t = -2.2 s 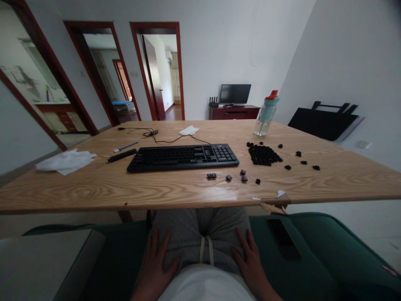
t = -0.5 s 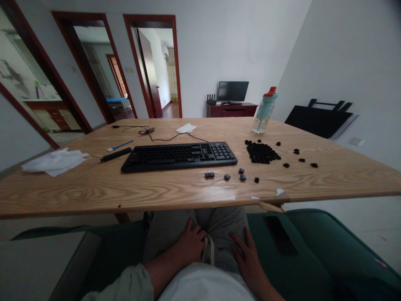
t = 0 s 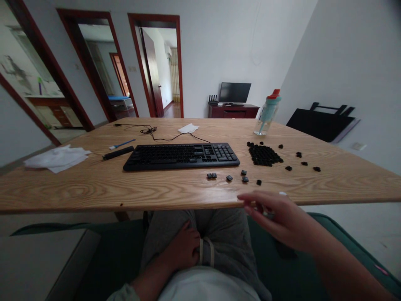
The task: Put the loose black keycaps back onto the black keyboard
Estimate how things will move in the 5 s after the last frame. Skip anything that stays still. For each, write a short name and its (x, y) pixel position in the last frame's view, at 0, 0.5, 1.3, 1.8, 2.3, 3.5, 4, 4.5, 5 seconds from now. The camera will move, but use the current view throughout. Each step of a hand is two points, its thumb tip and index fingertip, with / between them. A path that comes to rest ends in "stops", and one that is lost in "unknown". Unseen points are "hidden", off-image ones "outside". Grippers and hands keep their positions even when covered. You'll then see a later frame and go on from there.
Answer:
black keycap: (214, 176) (214, 176) (214, 176) (215, 175) (216, 173) (210, 157) stops
black keycap: (209, 176) (209, 176) (207, 175) (205, 174) (204, 175) (200, 173) stops
left hand: (196, 257)/(199, 252) (192, 252)/(204, 244) (205, 180)/(208, 181) (203, 178)/(209, 174) (202, 178)/(208, 174) (199, 179)/(199, 175) stops

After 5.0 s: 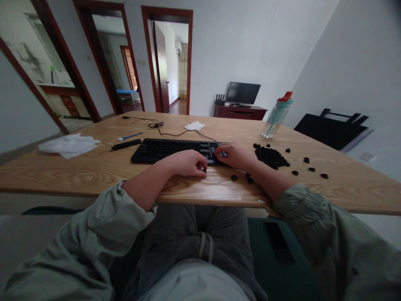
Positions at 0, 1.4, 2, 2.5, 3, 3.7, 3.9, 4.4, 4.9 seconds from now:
black keycap: (205, 171) (204, 170) (207, 171) (207, 171) (207, 171) (207, 171) (208, 172) (211, 156) (208, 153)
left hand: (204, 175)/(204, 173) (205, 175)/(205, 172) (210, 167)/(208, 164) (218, 151)/(219, 149) (209, 147)/(209, 145) (211, 165)/(213, 165) (208, 175)/(211, 176) (211, 157)/(211, 155) (209, 153)/(209, 152)
right hand: (218, 156)/(214, 156) (221, 158)/(215, 158) (225, 146)/(226, 148) (222, 152)/(223, 151) (221, 159)/(217, 159) (226, 163)/(218, 163) (225, 161)/(218, 162) (226, 160)/(218, 162) (230, 156)/(220, 157)

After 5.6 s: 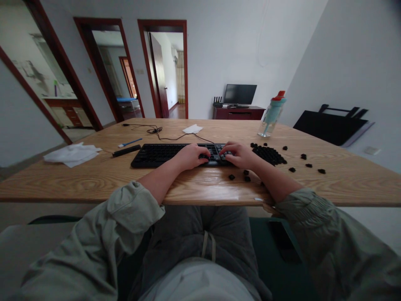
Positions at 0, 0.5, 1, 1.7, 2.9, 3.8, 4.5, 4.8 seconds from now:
right hand: (225, 157)/(219, 157) (230, 153)/(225, 155) (229, 154)/(226, 156) (224, 155)/(220, 155) (226, 154)/(223, 155) (227, 154)/(224, 155) (227, 153)/(224, 154) (229, 150)/(226, 151)

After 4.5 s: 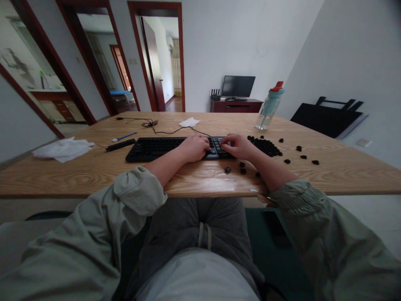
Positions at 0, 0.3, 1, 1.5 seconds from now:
right hand: (223, 146)/(220, 147) (226, 143)/(222, 144) (232, 142)/(228, 144) (247, 136)/(243, 137)

